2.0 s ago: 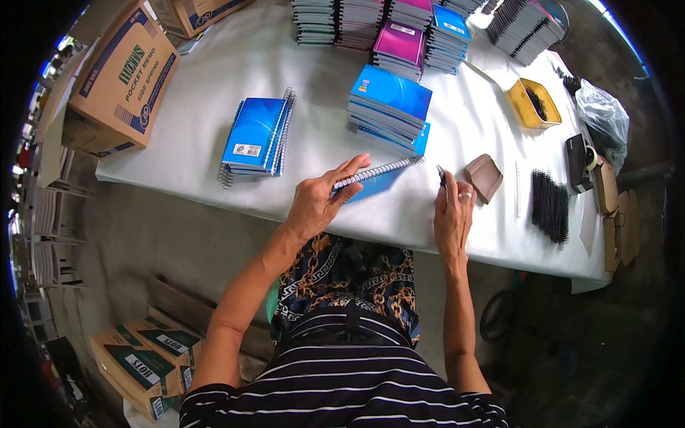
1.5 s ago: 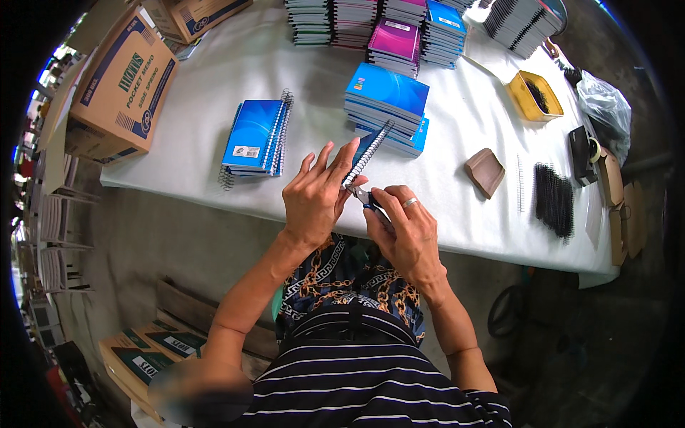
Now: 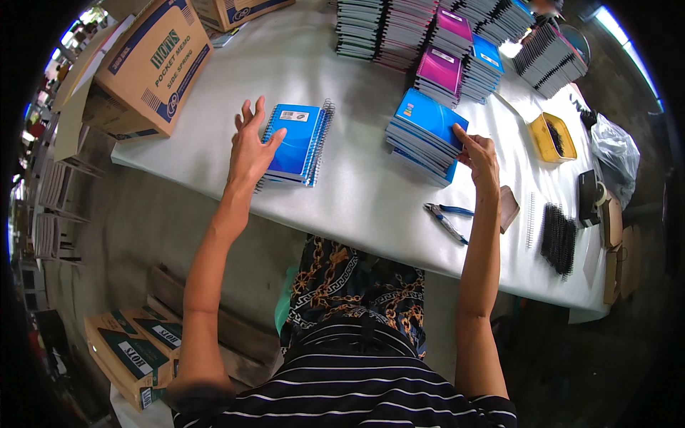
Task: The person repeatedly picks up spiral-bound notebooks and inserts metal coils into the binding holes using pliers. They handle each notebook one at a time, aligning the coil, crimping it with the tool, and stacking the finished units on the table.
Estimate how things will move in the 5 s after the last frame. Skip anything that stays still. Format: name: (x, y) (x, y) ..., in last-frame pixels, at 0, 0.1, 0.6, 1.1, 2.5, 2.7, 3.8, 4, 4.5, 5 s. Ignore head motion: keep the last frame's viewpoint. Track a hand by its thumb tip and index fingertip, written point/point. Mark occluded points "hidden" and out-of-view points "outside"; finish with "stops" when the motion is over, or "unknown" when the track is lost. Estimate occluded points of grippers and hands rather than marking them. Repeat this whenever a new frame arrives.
brown rubber pad: (506, 208) (506, 208) (506, 208) (506, 208) (506, 208) (505, 212) (458, 206) (443, 200) (444, 195) (418, 186)
blue pocket notebook: (431, 118) (442, 120) (397, 202) (392, 203) (387, 207) (387, 221) (398, 204) (400, 204) (406, 203) (408, 204)
black spiral coil: (532, 220) (532, 220) (532, 220) (532, 220) (458, 244) (452, 257) (459, 226) (447, 224) (433, 211) (418, 202)
left hand: (285, 131)/(264, 98) (296, 126)/(278, 87) (388, 200)/(361, 138) (411, 208)/(435, 180) (412, 226)/(427, 203) (406, 242)/(427, 220) (403, 211)/(416, 159) (396, 211)/(414, 160) (396, 202)/(395, 132) (396, 200)/(388, 135)
right hand: (458, 125)/(462, 141) (464, 126)/(464, 140) (409, 208)/(417, 199) (464, 205)/(471, 191) (443, 224)/(446, 214) (487, 219)/(497, 198) (480, 214)/(446, 198) (449, 209)/(427, 194) (469, 202)/(434, 189) (430, 192)/(411, 179)

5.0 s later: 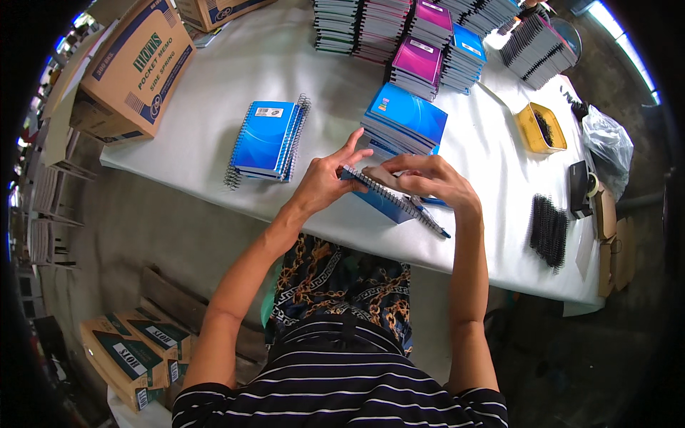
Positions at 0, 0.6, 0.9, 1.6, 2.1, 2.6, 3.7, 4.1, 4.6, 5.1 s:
blue-handled pliers: (430, 216) (430, 216) (395, 229) (378, 234) (448, 217) stops
brown rubber pad: (390, 178) (488, 200) stops
blue pocket notebook: (382, 197) (359, 162) (361, 174) (362, 175) (262, 133) stops
blue pocket notebook: (407, 112) (407, 112) (407, 112) (407, 112) (407, 112) (424, 116) (371, 199) stops
black spiral coil: (387, 194) (369, 170) (376, 182) (377, 182) hidden hidden hidden hidden hidden hidden
left hand: (370, 194)/(360, 128) (361, 194)/(363, 155) (365, 205)/(364, 167) (360, 201)/(364, 161) (284, 185)/(275, 134) (327, 160)/(320, 105) (385, 204)/(414, 177) (385, 210)/(405, 177) (388, 209)/(408, 179) (390, 209)/(412, 178)
right hand: (402, 183)/(384, 171) (422, 222)/(430, 191) (385, 239)/(389, 213) (374, 228)/(372, 233) (438, 184)/(446, 174) (447, 124)/(450, 133) (532, 198)/(538, 199) (537, 201)/(540, 201) (512, 188)/(510, 179) (425, 216)/(421, 208)

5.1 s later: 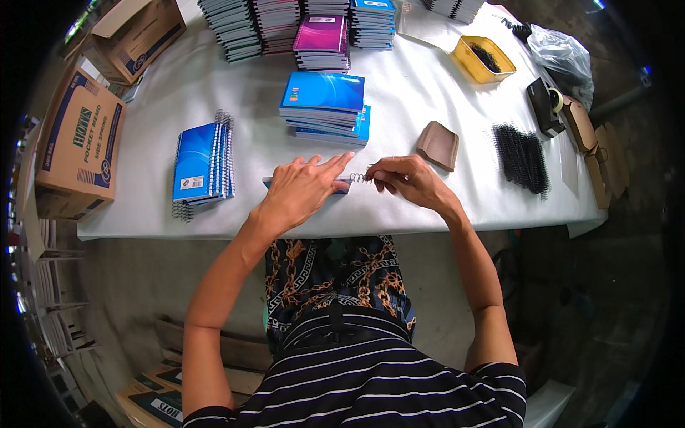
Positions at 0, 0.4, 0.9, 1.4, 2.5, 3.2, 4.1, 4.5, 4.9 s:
blue-handled pliers: (399, 176) (399, 176) (399, 176) (399, 176) (399, 176) (399, 176) (399, 176) (402, 171) (336, 208)
brown rubber pad: (438, 146) (438, 146) (432, 140) (352, 187) (342, 169) (324, 170) (432, 140) stops
blue pocket notebook: (307, 185) (307, 186) (309, 204) (323, 197) (315, 192) (318, 191) (319, 194) (319, 202) (313, 171)
black spiral coil: (387, 179) (391, 181) (383, 209) (386, 197) (350, 181) (345, 184) (330, 185) (333, 197) (323, 164)
left hand: (338, 187)/(349, 150) (348, 186)/(362, 148) (345, 211)/(355, 166) (345, 203)/(337, 143) (329, 188)/(299, 123) (322, 190)/(282, 129) (310, 203)/(324, 165) (321, 209)/(324, 172) (323, 180)/(314, 154)
right hand: (376, 182)/(369, 176) (363, 182)/(363, 174) (433, 153)/(431, 133) (386, 190)/(353, 173) (364, 172)/(352, 160) (349, 172)/(332, 161) (418, 159)/(414, 142) (405, 180)/(404, 156) (336, 218)/(328, 188)

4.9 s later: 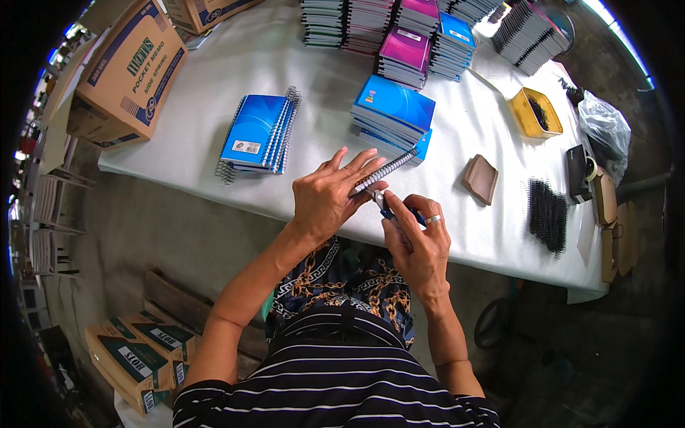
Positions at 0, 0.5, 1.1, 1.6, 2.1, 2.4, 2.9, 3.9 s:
blue-handled pliers: (394, 214) (379, 211) (451, 201) stops
blue pocket notebook: (380, 173) (363, 157) (253, 115) (250, 130) stops
blue pocket notebook: (396, 103) (396, 103) (396, 103) (396, 103) (416, 105) (382, 167) (363, 187) (358, 188)
black spiral coil: (385, 170) (369, 159) (264, 113) hidden hidden hidden hidden hidden
left hand: (380, 185)/(380, 158) (363, 179)/(365, 145) (210, 150)/(238, 88) (249, 128)/(243, 101) (286, 108)/(270, 65) (361, 167)/(321, 104) (383, 192)/(402, 159) (383, 194)/(407, 165)
right hand: (383, 224)/(388, 193) (384, 212)/(372, 203) (319, 149)/(343, 85) (322, 141)/(324, 118) (435, 111)/(442, 119) (397, 175)/(405, 160) (390, 200)/(397, 178) (415, 200)/(415, 189)

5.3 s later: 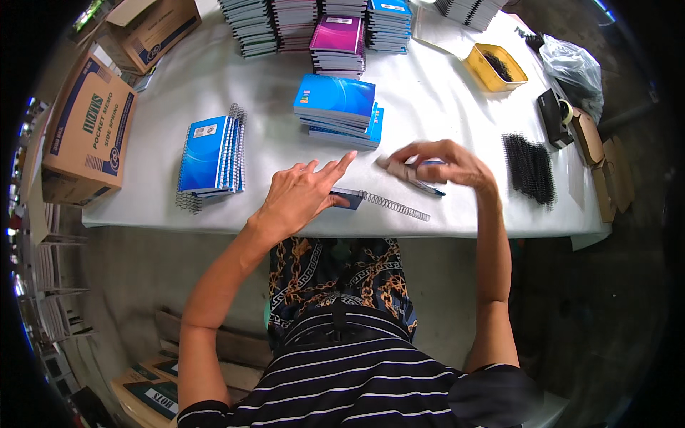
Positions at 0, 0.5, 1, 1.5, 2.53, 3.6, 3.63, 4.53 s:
blue-handled pliers: (424, 179) (424, 179) (424, 179) (424, 179) (414, 171) (390, 170) (399, 169) (425, 176)
brown rubber pad: (400, 169) (383, 183) (362, 178) (349, 172) (443, 139) stops
blue pocket notebook: (324, 197) (320, 193) (330, 189) (329, 186) (332, 189) (235, 119) (218, 118) (203, 153)
blue pocket notebook: (335, 96) (335, 96) (335, 96) (335, 96) (335, 96) (335, 96) (335, 96) (352, 104)
black spiral coil: (394, 205) (390, 206) (384, 197) (364, 196) (342, 175) (244, 125) (228, 124) hidden
left hand: (342, 204)/(355, 151) (341, 204)/(348, 142) (331, 197)/(340, 135) (329, 192)/(309, 124) (320, 189)/(330, 163) (251, 152)/(231, 111) (242, 155)/(223, 114) (297, 158)/(254, 102)
right hand: (415, 176)/(394, 160) (402, 183)/(370, 172) (374, 180)/(357, 171) (361, 174)/(351, 167) (412, 182)/(411, 158) (375, 172)/(376, 165) (385, 170)/(388, 163) (384, 108)/(388, 117)

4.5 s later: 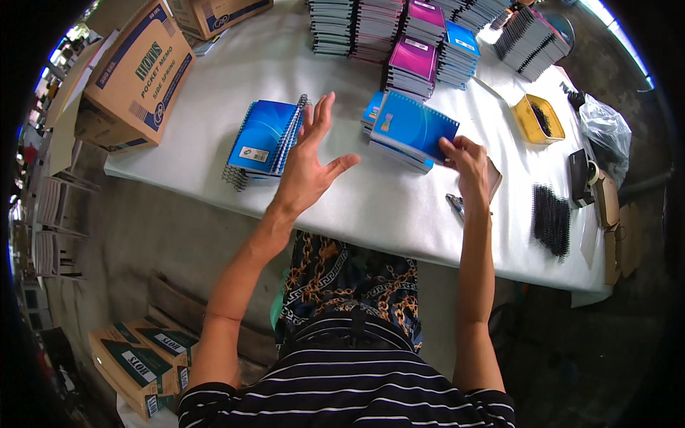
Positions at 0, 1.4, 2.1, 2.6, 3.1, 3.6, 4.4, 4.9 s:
blue pocket notebook: (415, 126) (422, 117) (422, 113) (424, 110) (427, 109) stops
left hand: (361, 164)/(333, 99) (373, 121)/(374, 93) (375, 118)/(382, 98) (400, 126)/(403, 91) (417, 132)/(430, 112) (414, 128)/(431, 107) (415, 121)/(433, 104) (415, 122)/(427, 96)
right hand: (441, 137)/(441, 146) (439, 122)/(444, 128) (444, 112)/(446, 123) (446, 109)/(447, 122) (451, 106)/(442, 112) (425, 124)/(434, 111) (425, 129)/(433, 111) (451, 95)/(438, 106)

